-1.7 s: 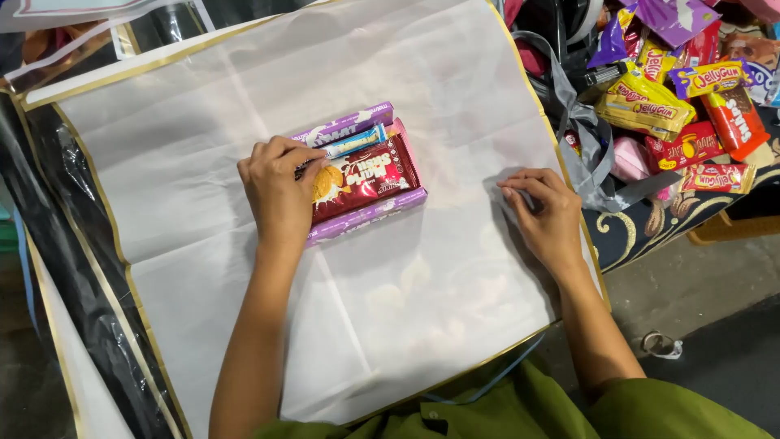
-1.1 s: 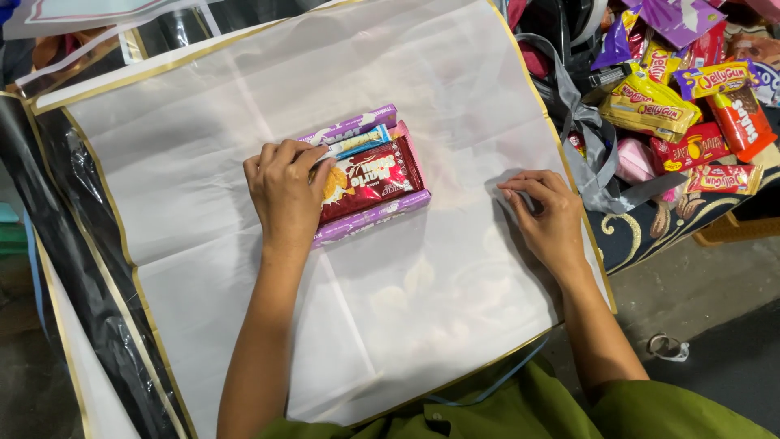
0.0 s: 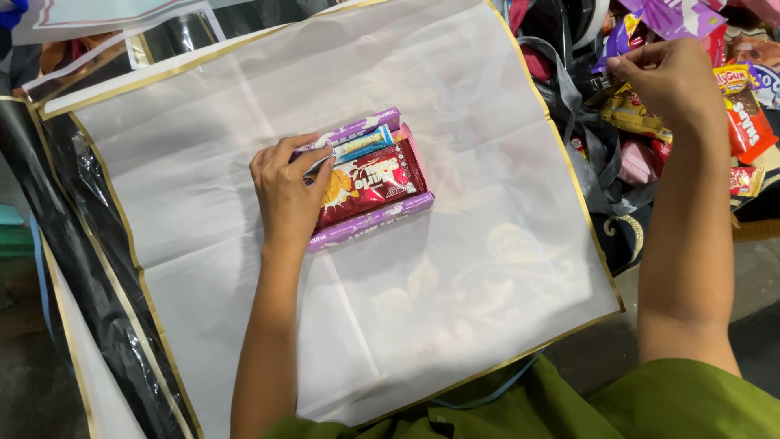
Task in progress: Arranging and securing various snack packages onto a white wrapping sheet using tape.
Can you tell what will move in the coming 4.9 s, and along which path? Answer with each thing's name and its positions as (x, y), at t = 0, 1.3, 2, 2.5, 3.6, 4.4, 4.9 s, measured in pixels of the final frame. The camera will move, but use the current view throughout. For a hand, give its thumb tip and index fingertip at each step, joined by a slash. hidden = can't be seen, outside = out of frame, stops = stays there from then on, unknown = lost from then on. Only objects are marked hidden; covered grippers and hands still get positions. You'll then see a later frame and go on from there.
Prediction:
blue and white wafer roll stick: (357, 146) (353, 146) (354, 149) (351, 145) (345, 146) stops
right hand: (611, 61)/(617, 73) (614, 95)/(614, 100) (642, 122)/(647, 120) (449, 114)/(450, 118) (329, 151)/(333, 142) (332, 151)/(337, 139) (337, 147)/(320, 130)

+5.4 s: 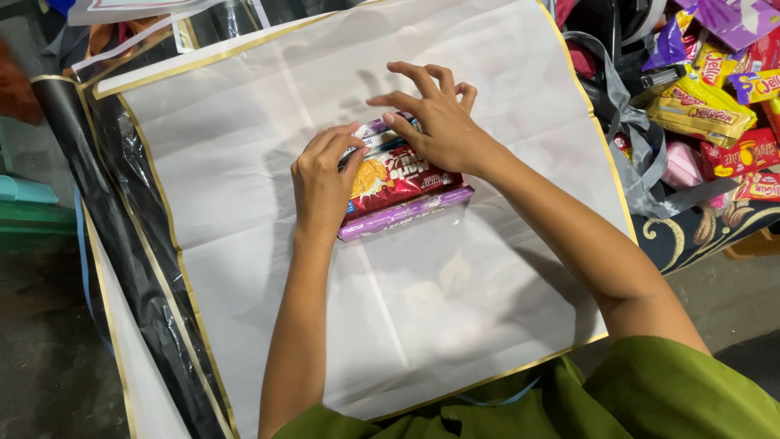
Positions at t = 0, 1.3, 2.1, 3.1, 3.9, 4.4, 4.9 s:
small red Biskuat packet: hidden hidden (630, 147) (635, 147) (617, 171) (598, 142) (594, 140)
grey satin ribbon: (640, 165) (640, 165) (654, 168) (656, 121) (725, 117) (737, 123) outside
left hand: (365, 148)/(361, 147) (566, 204)/(549, 155) (636, 205)/(628, 182) (589, 187)/(588, 146) (621, 180)/(596, 180) (602, 153)/(592, 154) (599, 153)/(580, 148)
right hand: (384, 114)/(370, 109) (553, 170)/(542, 151) (641, 215)/(650, 193) (640, 161)/(666, 153) (724, 139)/(709, 141) (637, 174)/(634, 170) (671, 162)/(696, 157)

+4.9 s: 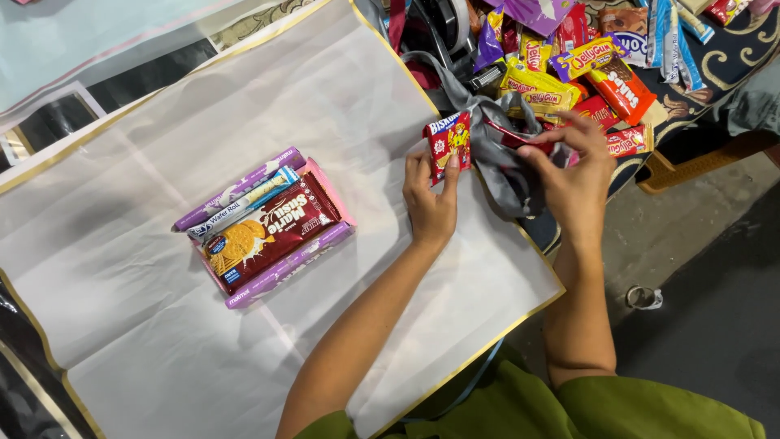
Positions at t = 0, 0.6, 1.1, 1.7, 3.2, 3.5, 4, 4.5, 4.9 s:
small red Biskuat packet: (448, 145) (449, 152) (458, 158) (468, 165) (458, 151) (466, 145) (470, 148) (498, 76) (459, 68)
dark red Regal biscuit packet: (512, 134) (573, 88) (454, 153) (556, 67) (522, 97) (524, 105) stops
left hand: (455, 158)/(444, 154) (460, 167)/(415, 135) (449, 165)/(441, 142) (475, 171)/(458, 146) (466, 169)/(416, 134) (475, 166)/(419, 133) (477, 163)/(432, 129) (504, 78)/(474, 50) (455, 69)/(422, 58)
right hand: (519, 149)/(537, 140) (600, 119)/(610, 119) (472, 191)/(476, 188) (574, 64)/(627, 28) (542, 85)/(518, 101) (527, 36)/(523, 32) (517, 21)/(525, 19) outside outside

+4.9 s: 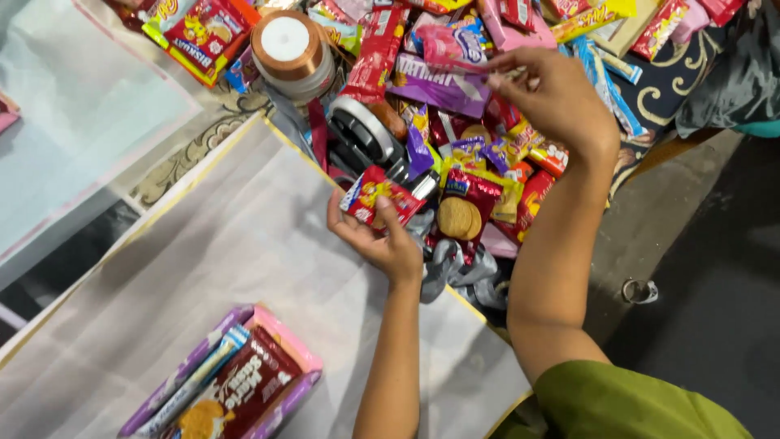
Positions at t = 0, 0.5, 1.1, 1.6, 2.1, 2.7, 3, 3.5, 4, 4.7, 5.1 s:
small red Biskuat packet: (380, 200) (368, 197) (374, 173) (420, 183) (418, 178) (406, 164) (397, 161) (395, 162) (400, 163) hidden hidden
small red Biskuat packet: (502, 115) (506, 113) (412, 173) (382, 166) (376, 171) (368, 168) (364, 171) (361, 173) (363, 171) (375, 192) (361, 183)
long red Ritz packet: hidden hidden hidden hidden (507, 114) (544, 113) (534, 137) (486, 172) stops
small red Biskuat packet: hidden hidden hidden hidden hidden hidden (567, 85) (449, 123) stops
small red Biskuat packet: hidden hidden hidden hidden hidden hidden hidden (511, 116) (503, 113) (496, 116) (538, 84)
pink snack packet: (456, 46) (487, 67) stops
left hand: (377, 202)/(340, 195) (361, 195)/(331, 191) (420, 199)/(389, 184) (400, 187)/(334, 185) (394, 195)/(390, 179) (398, 212)/(371, 169) (398, 210)/(366, 171) (379, 193)/(367, 174) (383, 190)/(373, 175) (394, 206)/(338, 199) (378, 197)/(325, 188)
right hand: (490, 81)/(481, 73) (506, 113)/(517, 68) (451, 152)/(430, 127) (494, 129)/(498, 120) (531, 94)/(530, 94) (618, 102)/(625, 107) (640, 116)/(634, 106) (533, 132)/(528, 130) (501, 133)/(526, 108) (494, 131)/(507, 87) (546, 76)/(549, 57)

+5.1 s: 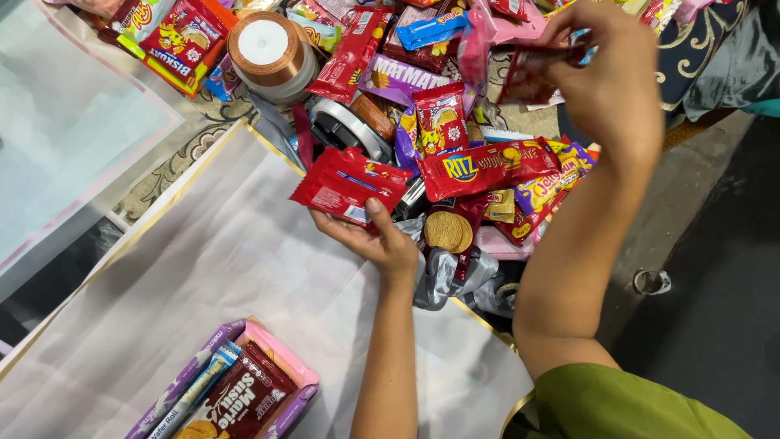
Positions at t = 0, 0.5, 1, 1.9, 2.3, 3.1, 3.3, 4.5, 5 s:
small red Biskuat packet: (350, 189) (333, 184) (302, 285) outside outside outside outside outside outside
small red Biskuat packet: (536, 73) (401, 120) stops
left hand: (368, 203)/(313, 196) (354, 206)/(295, 202) (341, 318)/(300, 272) outside outside outside outside outside outside
right hand: (544, 64)/(546, 44) (452, 78)/(454, 48) (322, 324)/(298, 239) (335, 383)/(315, 335) outside outside outside (408, 132)/(429, 142) (436, 191)/(434, 201)

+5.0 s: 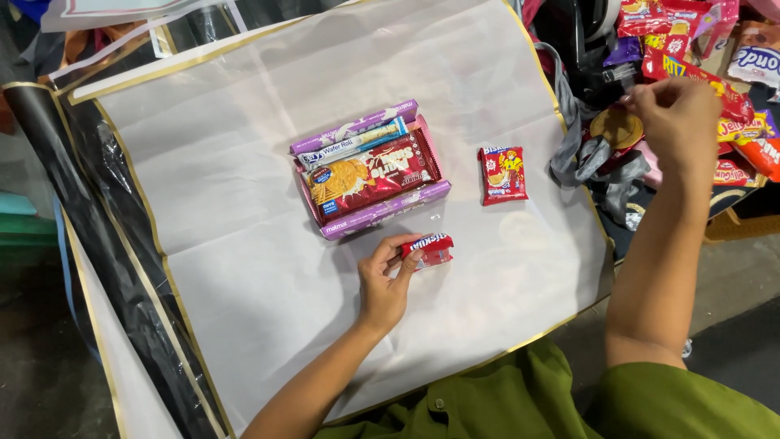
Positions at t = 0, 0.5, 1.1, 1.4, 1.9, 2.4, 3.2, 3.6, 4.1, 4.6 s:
small red Biskuat packet: (428, 250) (424, 249) (417, 243) (415, 242) (413, 243) (410, 246) (399, 266) (371, 192) (331, 188) (329, 191)
left hand: (418, 252)/(418, 238) (417, 251)/(410, 228) (410, 245)/(407, 231) (409, 244)/(406, 229) (421, 252)/(405, 237) (409, 247)/(401, 241) (389, 271)/(380, 252) (311, 209)/(310, 194) (324, 210)/(302, 184) (340, 208)/(321, 183)
right hand: (639, 87)/(628, 97) (631, 90)/(628, 98) (421, 250)/(421, 250) (420, 250)/(419, 250) (418, 249)/(419, 254) (411, 252)/(422, 262) (412, 256)/(394, 241) (361, 208)/(364, 175) (340, 191)/(336, 152) (341, 195)/(336, 147)

